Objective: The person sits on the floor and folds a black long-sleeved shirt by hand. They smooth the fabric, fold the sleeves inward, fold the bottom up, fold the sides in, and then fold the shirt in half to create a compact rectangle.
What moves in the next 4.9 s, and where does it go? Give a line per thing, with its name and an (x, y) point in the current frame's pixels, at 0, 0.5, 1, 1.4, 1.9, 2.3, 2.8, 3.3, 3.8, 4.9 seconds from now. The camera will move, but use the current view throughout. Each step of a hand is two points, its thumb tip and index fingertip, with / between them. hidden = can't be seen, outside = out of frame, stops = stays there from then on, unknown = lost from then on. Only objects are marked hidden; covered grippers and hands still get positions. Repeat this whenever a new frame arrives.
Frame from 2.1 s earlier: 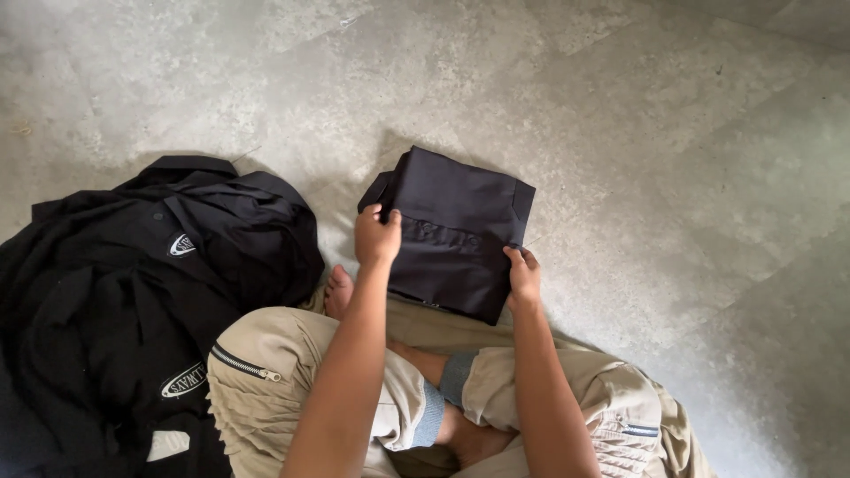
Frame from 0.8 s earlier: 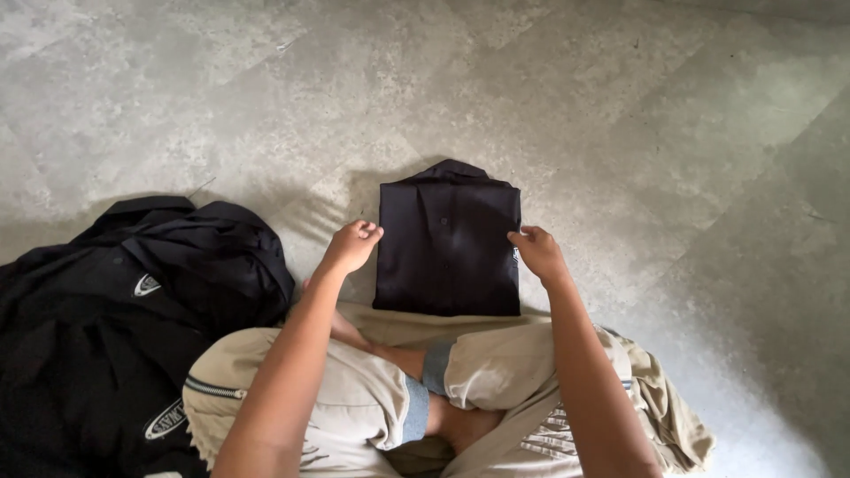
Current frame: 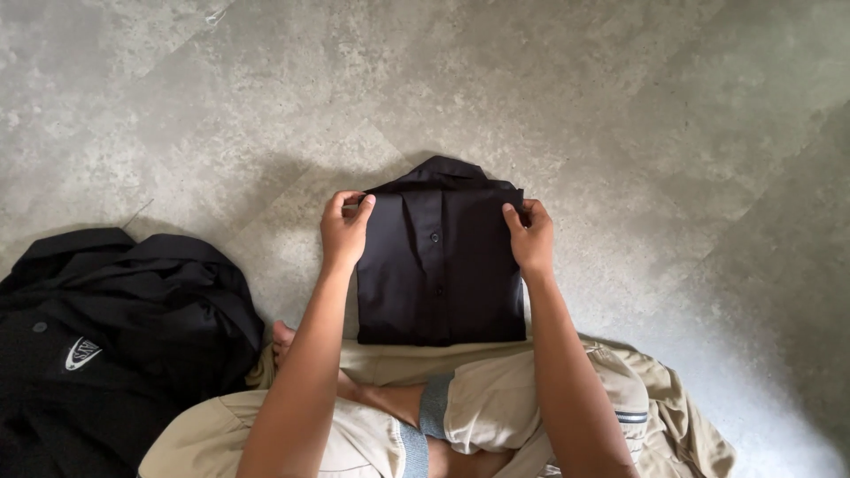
left hand: (373, 199)/(364, 198) (368, 190)/(364, 190) (380, 208)/(373, 204) (382, 222)/(369, 222) (380, 231)/(367, 238) (386, 245)/(364, 231) (376, 315)/(362, 315) (365, 290)/(351, 283) (352, 232)/(346, 228) (394, 227)/(370, 192)
right hand: (508, 206)/(510, 207) (531, 207)/(533, 207) (517, 210)/(513, 213) (507, 225)/(511, 222) (514, 229)/(521, 229) (502, 241)/(520, 235) (513, 278)/(518, 279) (507, 282)/(523, 275) (513, 236)/(524, 224) (467, 231)/(488, 198)

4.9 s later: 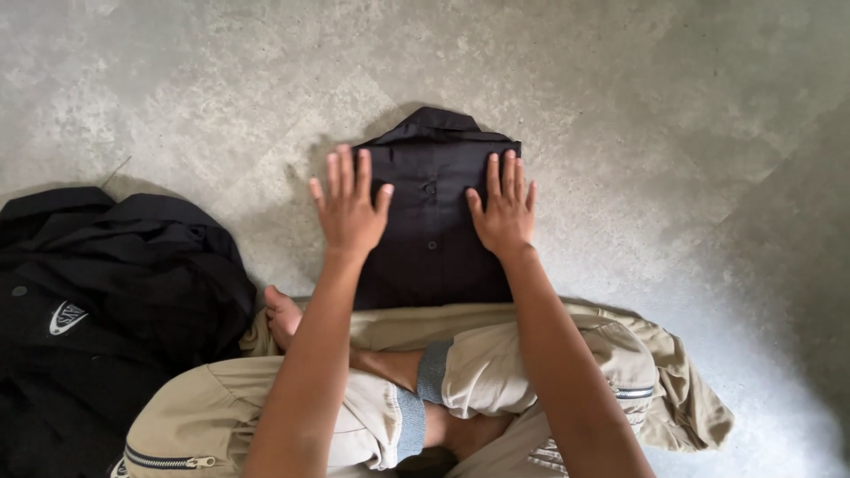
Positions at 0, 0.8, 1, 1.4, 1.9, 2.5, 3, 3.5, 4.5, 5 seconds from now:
folded black collared shirt: (433, 216) (431, 214) (432, 215) (433, 214) (432, 214) (431, 214) (434, 216) (416, 239) (410, 213) (412, 221)
left hand: (389, 188)/(363, 150) (395, 172)/(393, 146) (378, 153)/(369, 140) (366, 141)/(363, 142) (353, 140)/(348, 148) (420, 161)/(417, 136) (379, 186)/(348, 149) (434, 243)/(415, 218) (343, 220)/(327, 216) (340, 238)/(323, 232)
right hand: (468, 193)/(491, 157) (445, 188)/(449, 151) (473, 168)/(483, 137) (519, 146)/(517, 134) (517, 146)/(517, 153) (438, 173)/(445, 137) (501, 196)/(522, 170) (446, 255)/(448, 242) (493, 235)/(507, 228) (493, 243)/(502, 237)

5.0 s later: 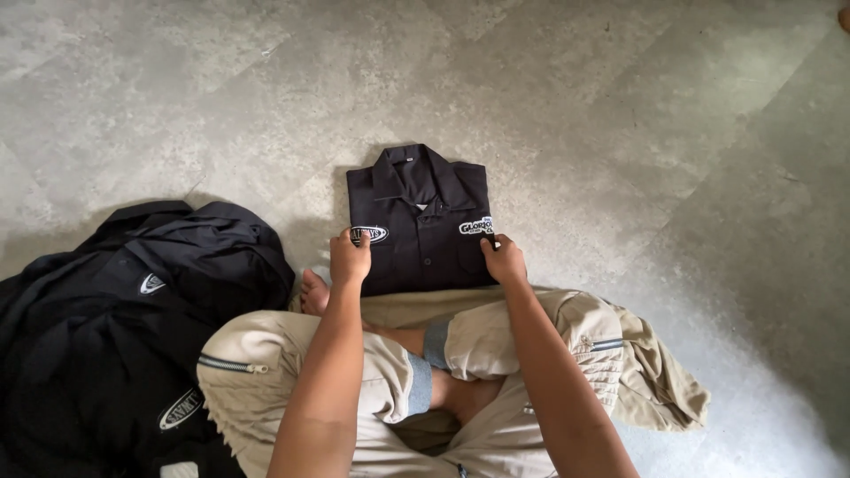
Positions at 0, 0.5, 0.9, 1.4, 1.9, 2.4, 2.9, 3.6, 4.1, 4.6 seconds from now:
folded black collared shirt: (420, 223) (421, 230) (420, 225) (420, 219) (420, 211) (443, 216) stops
left hand: (365, 233)/(351, 233) (409, 311)/(400, 317) (423, 315)/(404, 327) (427, 301)/(413, 317) (372, 226)/(358, 217) (386, 231)/(374, 217) (422, 216)/(421, 203) (423, 220)/(424, 203) (394, 214)/(383, 223) (397, 209)/(383, 214)
right hand: (484, 241)/(492, 240) (454, 275)/(464, 261) (459, 277)/(467, 267) (479, 253)/(488, 247) (482, 236)/(492, 236) (497, 233)/(504, 238) (512, 191)/(521, 183) (514, 167)/(519, 173) (486, 223)/(494, 230) (489, 213)/(492, 214)

